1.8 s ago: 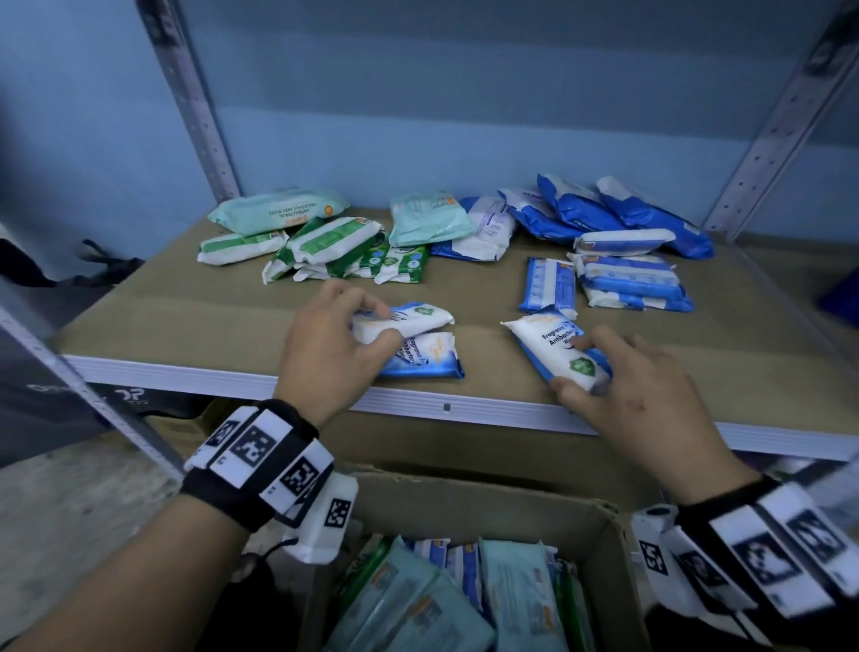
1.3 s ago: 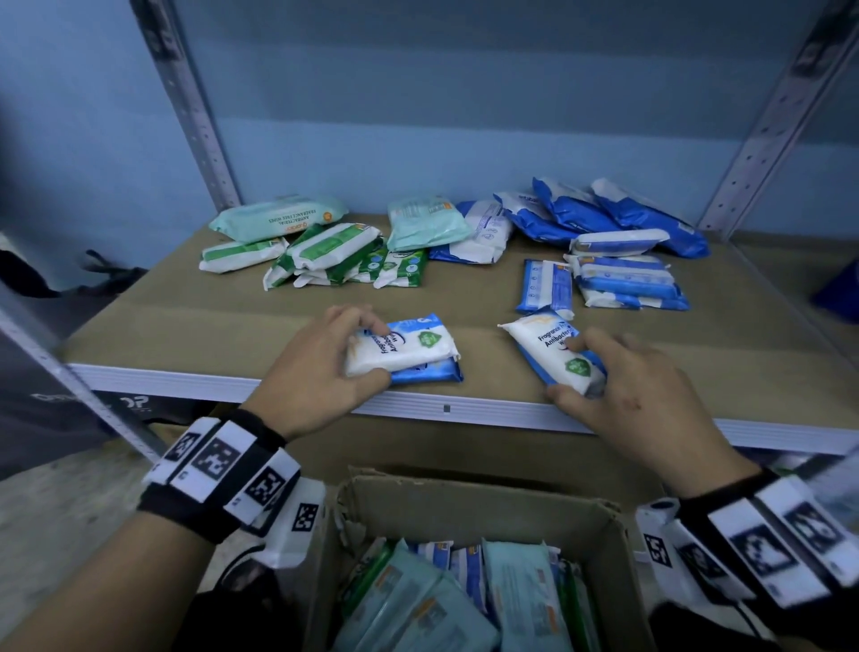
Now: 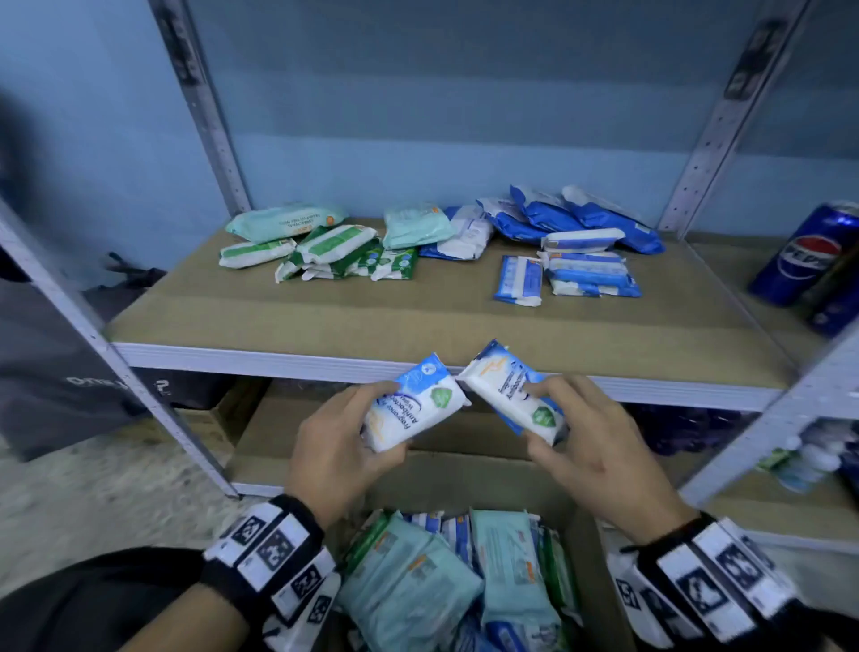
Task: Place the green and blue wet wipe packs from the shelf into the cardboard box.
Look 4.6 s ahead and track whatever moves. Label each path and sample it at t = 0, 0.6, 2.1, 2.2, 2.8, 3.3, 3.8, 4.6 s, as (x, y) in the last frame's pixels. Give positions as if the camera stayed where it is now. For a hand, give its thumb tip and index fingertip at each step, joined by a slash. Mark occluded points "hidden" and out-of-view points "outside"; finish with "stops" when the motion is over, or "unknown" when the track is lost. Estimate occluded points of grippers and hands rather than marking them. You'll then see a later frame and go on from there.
small blue-white wipe packs: (413, 403) (415, 554) (384, 541) stops
small blue-white wipe packs: (514, 391) (509, 587) (541, 542) stops
small blue wipe packs: (519, 280) (519, 280) (519, 280) (519, 280) (519, 280) (519, 280) (519, 280) (499, 274)
left hand: (402, 454)/(399, 394) (413, 585)/(402, 533) (387, 637)/(371, 624) (389, 619)/(376, 603) (413, 405)/(407, 382) (379, 271)/(374, 235) (350, 246)/(332, 233) (352, 263)/(333, 232)
right hand: (532, 442)/(529, 403) (521, 618)/(518, 581) (514, 633)/(505, 613) (518, 607)/(510, 584) (551, 381)/(538, 370) (556, 293)/(557, 256) (549, 252)/(563, 257) (505, 301)/(509, 263)

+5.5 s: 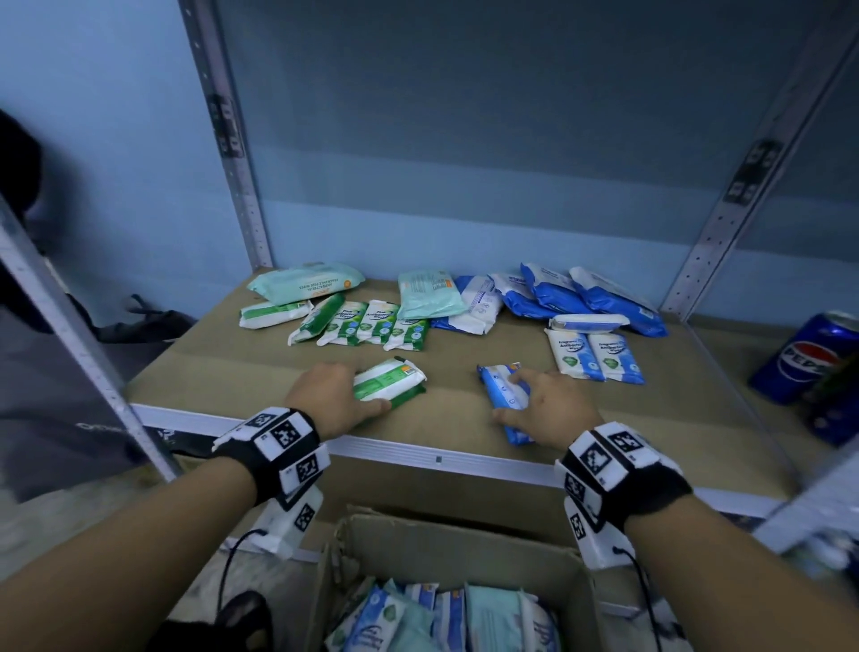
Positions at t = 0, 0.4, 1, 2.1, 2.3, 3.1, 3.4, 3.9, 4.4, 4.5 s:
small green-white wipe packs: (389, 382) (389, 386) (418, 495) (409, 623) (442, 607) stops
small blue wipe packs: (505, 397) (500, 392) (504, 485) outside outside stops
left hand: (391, 399)/(365, 372) (386, 421)/(359, 376) (401, 549)/(396, 491) outside/(379, 627) outside/(424, 634) outside (439, 576)/(424, 562) (422, 397)/(421, 378) (430, 371)/(409, 323) (430, 373)/(410, 323)
right hand: (492, 410)/(511, 378) (502, 427)/(512, 385) (512, 554)/(512, 483) outside outside outside/(529, 641) (534, 576)/(538, 545) (563, 407)/(576, 387) (557, 379)/(580, 349) (560, 383)/(580, 354)

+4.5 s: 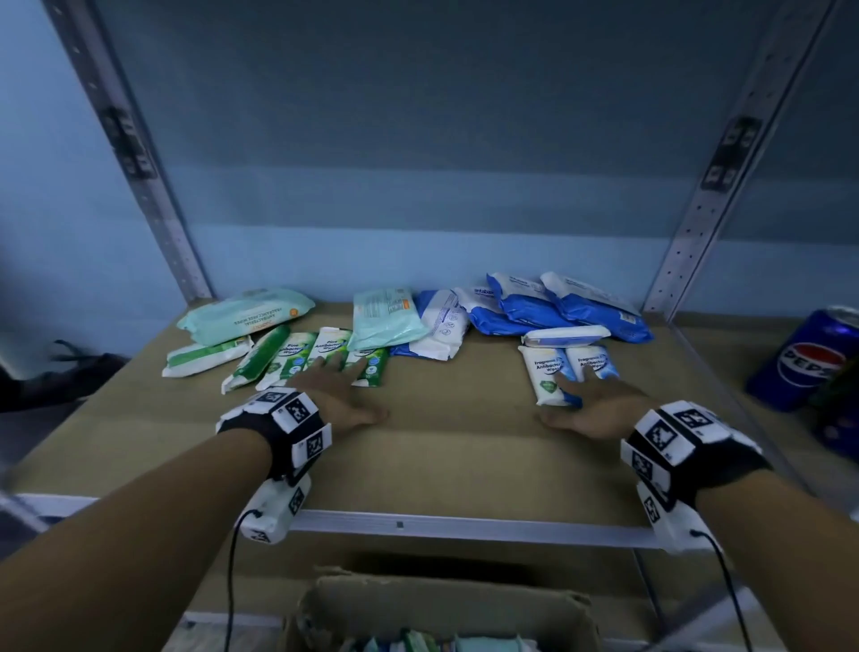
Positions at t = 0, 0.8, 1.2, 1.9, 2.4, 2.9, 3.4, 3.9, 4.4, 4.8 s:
small green-white wipe packs: (349, 356) (349, 425) (358, 435) (336, 406) (335, 407) (340, 407) (359, 487) outside outside outside
small blue-white wipe packs: (568, 371) (529, 449) (530, 454) (512, 436) (554, 425) (545, 421) (517, 503) outside outside outside
small white-blue wipe pack: (565, 335) (508, 399) (504, 402) (505, 394) (535, 374) stops
left hand: (387, 413)/(364, 354) (367, 479)/(324, 460) (361, 489)/(346, 449) (331, 445)/(299, 403) (329, 447)/(294, 402) (335, 460)/(294, 403) (345, 565)/(309, 504) outside outside outside
right hand: (537, 413)/(558, 374) (511, 511)/(520, 469) (508, 511)/(531, 478) (531, 456)/(537, 446) (565, 452)/(579, 443) (537, 458)/(556, 416) (522, 586)/(531, 530) outside outside outside

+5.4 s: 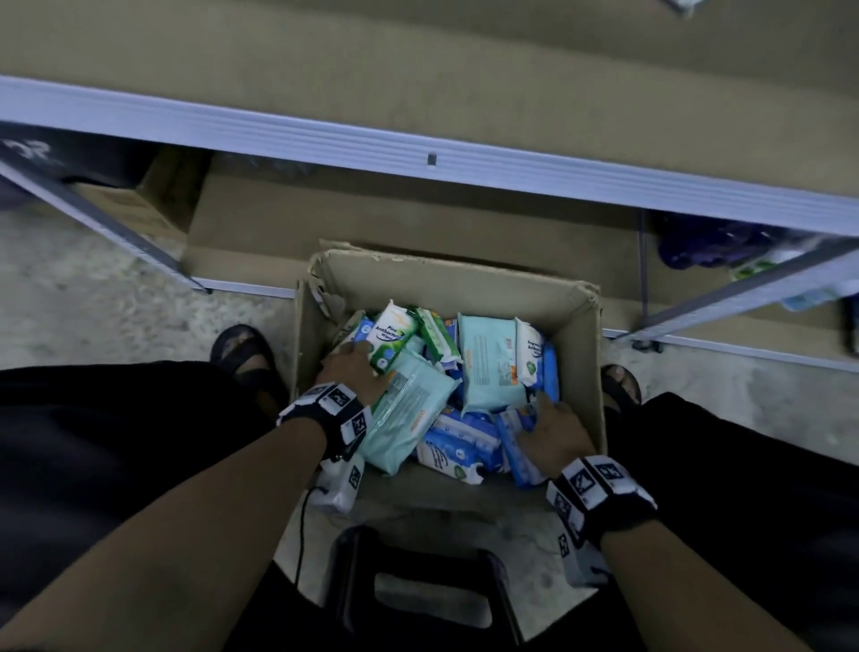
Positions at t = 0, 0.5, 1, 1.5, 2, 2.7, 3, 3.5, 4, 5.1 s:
left hand: (392, 372)/(367, 344) (408, 369)/(390, 351) (403, 172)/(403, 130) outside outside outside outside outside outside outside
right hand: (523, 427)/(542, 391) (513, 384)/(523, 341) (587, 197)/(586, 149) (625, 25)/outside (610, 34)/outside outside outside outside outside outside

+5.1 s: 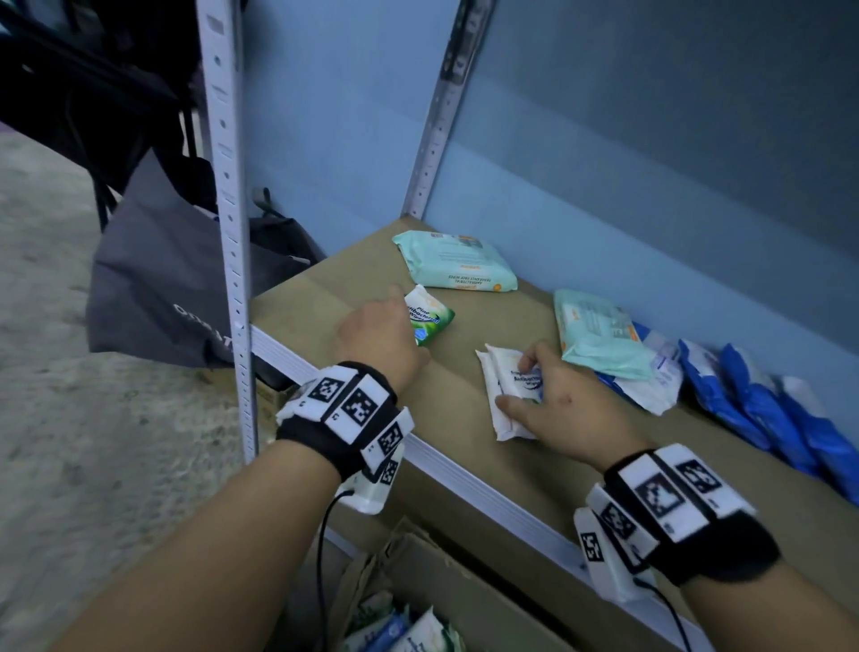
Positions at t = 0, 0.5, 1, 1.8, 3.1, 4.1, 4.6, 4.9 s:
small white-blue wipe pack: (517, 383) (507, 387) (535, 462) outside outside stops
small green-white wipe packs: (427, 315) (423, 314) (425, 363) outside outside outside stops
small green-white wipe pack: (494, 395) (490, 395) (524, 474) outside outside stops
left hand: (418, 347)/(398, 311) (403, 350)/(393, 307) (408, 408)/(402, 356) outside outside outside (623, 635)/(634, 584) (610, 475)/(613, 432)
right hand: (501, 397)/(523, 371) (495, 414)/(512, 375) (550, 524)/(562, 478) outside outside outside outside/(784, 650) (766, 574)/(745, 518)

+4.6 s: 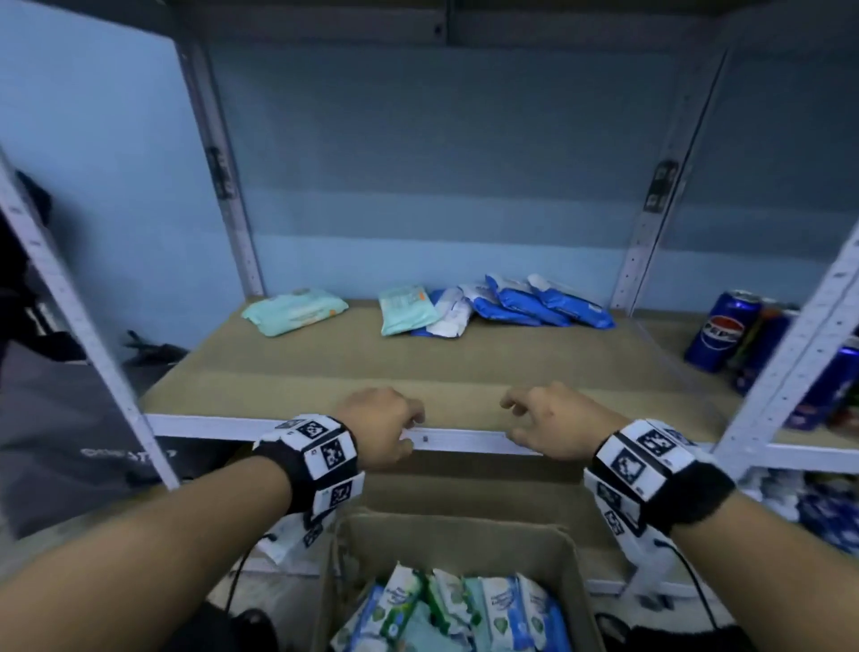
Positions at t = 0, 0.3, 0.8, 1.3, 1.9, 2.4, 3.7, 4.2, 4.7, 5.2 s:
large mint-green wipe pack: (407, 309) (407, 309) (407, 309) (396, 321) (357, 364) (362, 361) (379, 375) (394, 417) (418, 552) outside
large blue-white wipe pack: (448, 313) (448, 313) (448, 313) (439, 312) (445, 359) (458, 385) (454, 388) (473, 442) (501, 602) outside
left hand: (415, 442)/(422, 419) (401, 376)/(401, 354) (394, 333)/(384, 308) (375, 333)/(375, 329) (323, 377)/(327, 369) (379, 373)/(361, 351) (383, 397)/(346, 364) (392, 463)/(360, 416) (409, 604)/(388, 532) outside/(382, 626)
right hand: (508, 434)/(503, 407) (490, 378)/(484, 360) (458, 344)/(458, 333) (463, 322)/(457, 319) (481, 379)/(487, 380) (492, 402)/(496, 394) (448, 407)/(475, 363) (484, 496)/(495, 432) outside/(520, 575) outside/(520, 635)

